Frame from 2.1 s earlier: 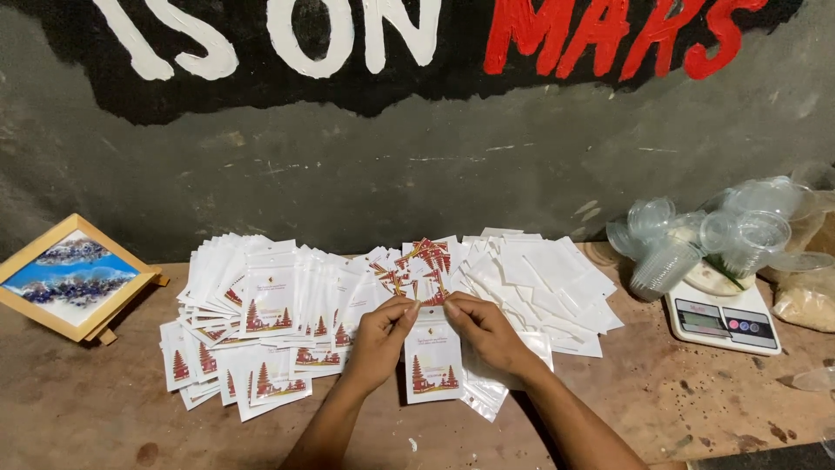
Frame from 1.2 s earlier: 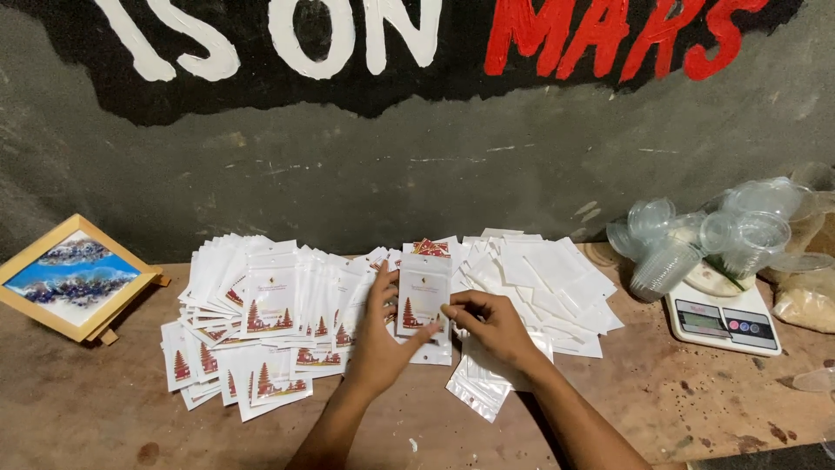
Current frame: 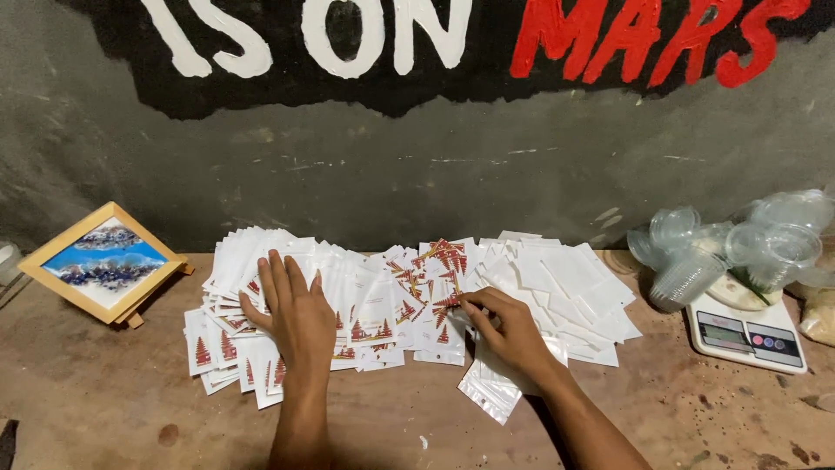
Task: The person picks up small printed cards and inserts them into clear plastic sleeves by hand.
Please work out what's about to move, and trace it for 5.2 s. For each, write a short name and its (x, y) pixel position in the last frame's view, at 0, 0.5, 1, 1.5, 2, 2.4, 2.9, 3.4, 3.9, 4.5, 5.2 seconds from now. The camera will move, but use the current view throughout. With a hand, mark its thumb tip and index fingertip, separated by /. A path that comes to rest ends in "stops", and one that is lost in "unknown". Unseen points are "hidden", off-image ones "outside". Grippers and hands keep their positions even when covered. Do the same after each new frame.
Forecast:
clear-front white plastic sleeve: (496, 386) (496, 386) (494, 371) (455, 323) (458, 275) (447, 283) (456, 298) (439, 309) (435, 314) stops
left hand: (316, 279)/(290, 262) (476, 390)/(457, 350) (483, 377)/(469, 360) (434, 308)/(438, 296) (433, 301)/(419, 277) (427, 302)/(429, 289) (436, 310)/(438, 298) (405, 293)/(399, 272) (462, 347)/(449, 285) (462, 351)/(448, 294) (454, 340)/(437, 284)
right hand: (466, 307)/(456, 301) (486, 295)/(479, 285) (487, 291)/(483, 284) (469, 309)/(474, 281) (485, 290)/(478, 292) (466, 306)/(470, 308) (480, 294)/(486, 259) (474, 301)/(474, 289) (459, 325)/(472, 317) (453, 334)/(449, 315) (451, 341)/(445, 323)

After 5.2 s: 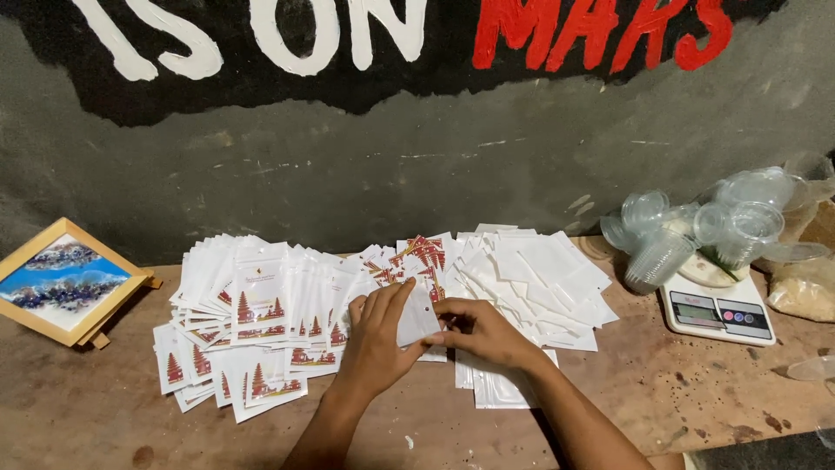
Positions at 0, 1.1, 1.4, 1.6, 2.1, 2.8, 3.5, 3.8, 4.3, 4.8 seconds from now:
clear-front white plastic sleeve: (407, 315) (385, 302) (387, 301) (387, 300) (395, 308) (401, 315) stops
small card with red temple print: hidden (426, 290) (426, 291) (430, 291) (447, 296) (455, 290) (451, 292) (453, 293) (449, 296) (445, 305)
left hand: (433, 338)/(413, 283) (407, 307)/(376, 271) (409, 310)/(377, 270) (410, 308)/(377, 271) (422, 325)/(394, 274) (427, 333)/(408, 281) stops
right hand: (430, 340)/(423, 322) (433, 310)/(429, 283) (433, 311)/(428, 298) (442, 306)/(443, 297) (461, 299)/(462, 296) (448, 311)/(456, 282) (443, 318)/(452, 271) (444, 315)/(450, 268) (439, 322)/(449, 272) (445, 316)/(452, 293)

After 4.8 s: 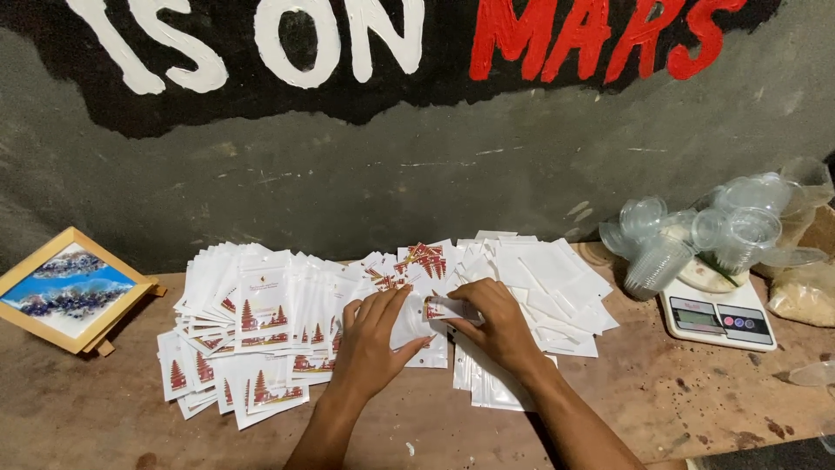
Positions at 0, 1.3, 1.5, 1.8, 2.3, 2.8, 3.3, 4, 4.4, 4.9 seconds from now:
clear-front white plastic sleeve: (403, 321) (406, 325) (407, 325) (407, 326) (406, 324) (410, 325) (413, 329) (414, 325) (416, 330) (422, 338)
small card with red temple print: (446, 309) (440, 321) (439, 321) (436, 322) (426, 320) (422, 325) (421, 331) (419, 326) (421, 334) (423, 336)
left hand: (430, 337)/(410, 289) (427, 344)/(416, 296) (429, 345)/(416, 296) (428, 343)/(414, 296) (423, 343)/(410, 289) (421, 345)/(415, 295) (427, 351)/(425, 301) (437, 347)/(419, 294) (442, 350)/(430, 304) (448, 361)/(445, 317)
right hand: (446, 321)/(452, 298) (436, 335)/(435, 311) (437, 333)/(433, 312) (434, 337)/(430, 313) (431, 339)/(426, 300) (442, 322)/(434, 295) (442, 321)/(437, 287) (440, 317)/(442, 318) (435, 322)/(431, 317) (439, 330)/(437, 338)

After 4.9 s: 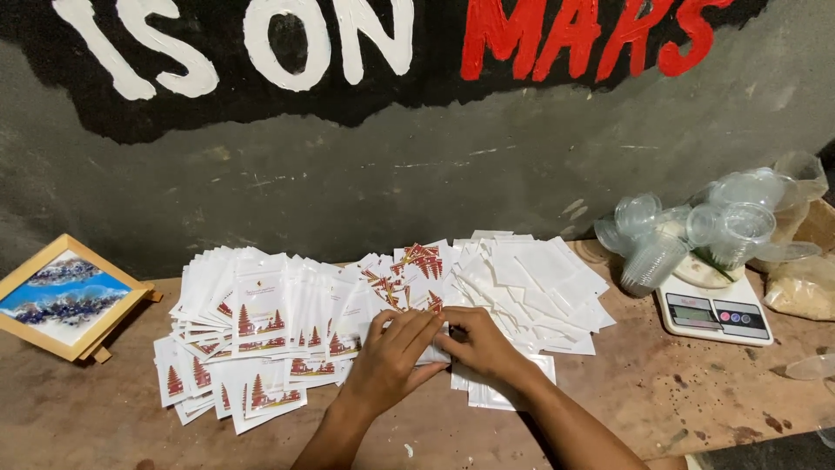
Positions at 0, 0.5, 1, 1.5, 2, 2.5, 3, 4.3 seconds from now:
clear-front white plastic sleeve: (417, 339) (421, 335) (419, 324) (423, 342) (431, 360) (413, 349) (421, 323) (421, 299)
small card with red temple print: (419, 337) (421, 338) (419, 333) (423, 352) (432, 368) (415, 358) (421, 332) (422, 306)
left hand: (444, 362)/(441, 318) (440, 355)/(427, 299) (405, 316)/(381, 273) (407, 316)/(407, 308) (422, 328)/(424, 320) (395, 309)/(404, 303) (416, 316)/(422, 307) (412, 327)/(406, 291)
right hand: (435, 331)/(433, 339) (432, 319)/(433, 325) (431, 315)/(430, 312) (432, 318)/(424, 310) (430, 326)/(425, 325) (435, 310)/(434, 331) (431, 314)/(443, 325) (434, 318)/(434, 300)

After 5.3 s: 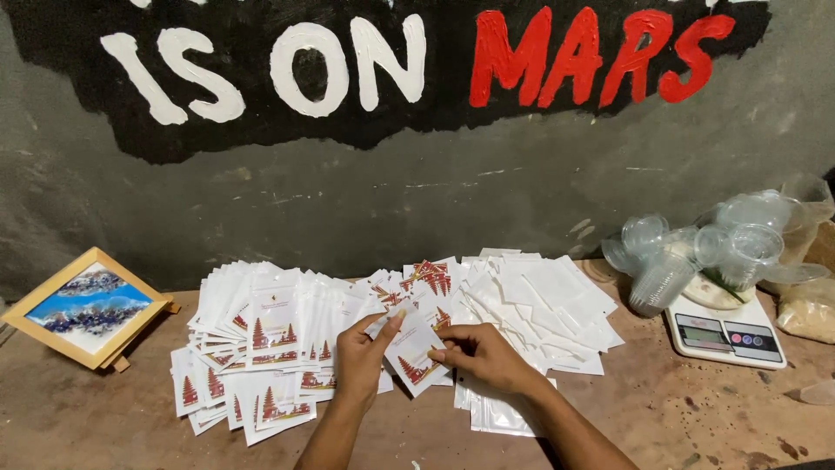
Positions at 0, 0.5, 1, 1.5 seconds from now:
clear-front white plastic sleeve: (411, 347) (410, 360) (423, 315) (284, 298)
small card with red temple print: (415, 355) (414, 367) (425, 322) (286, 306)
left hand: (401, 317)/(402, 317) (402, 320)/(400, 307) (407, 324)/(402, 309) (261, 304)/(241, 281)
right hand: (430, 354)/(431, 360) (430, 363)/(446, 375) (441, 337)/(438, 331) (456, 327)/(445, 311)

